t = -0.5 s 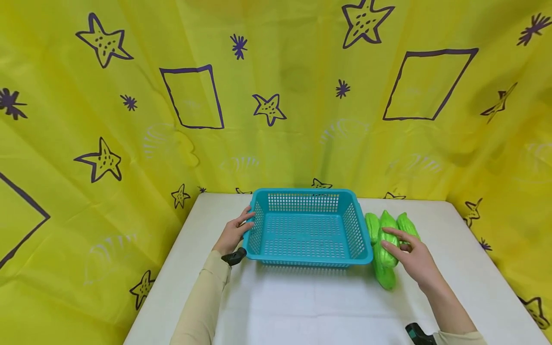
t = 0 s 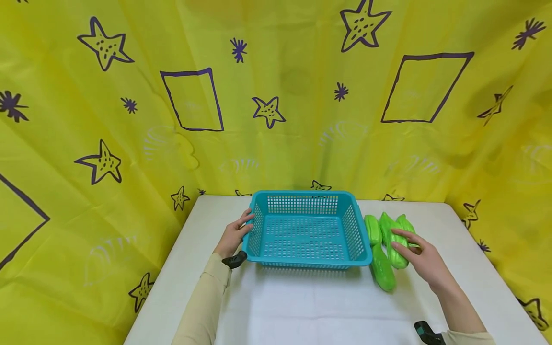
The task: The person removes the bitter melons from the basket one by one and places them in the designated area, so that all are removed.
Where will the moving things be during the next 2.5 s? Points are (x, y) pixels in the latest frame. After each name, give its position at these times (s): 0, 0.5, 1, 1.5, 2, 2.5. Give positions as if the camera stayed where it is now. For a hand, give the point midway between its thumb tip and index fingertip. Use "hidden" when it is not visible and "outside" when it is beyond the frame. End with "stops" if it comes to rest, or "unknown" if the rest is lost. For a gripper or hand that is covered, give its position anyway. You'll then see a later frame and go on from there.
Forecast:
green bitter melon: (398, 246) (404, 256) (403, 266) (402, 271) stops
right hand: (398, 237) (405, 249) (402, 258) (400, 266) stops

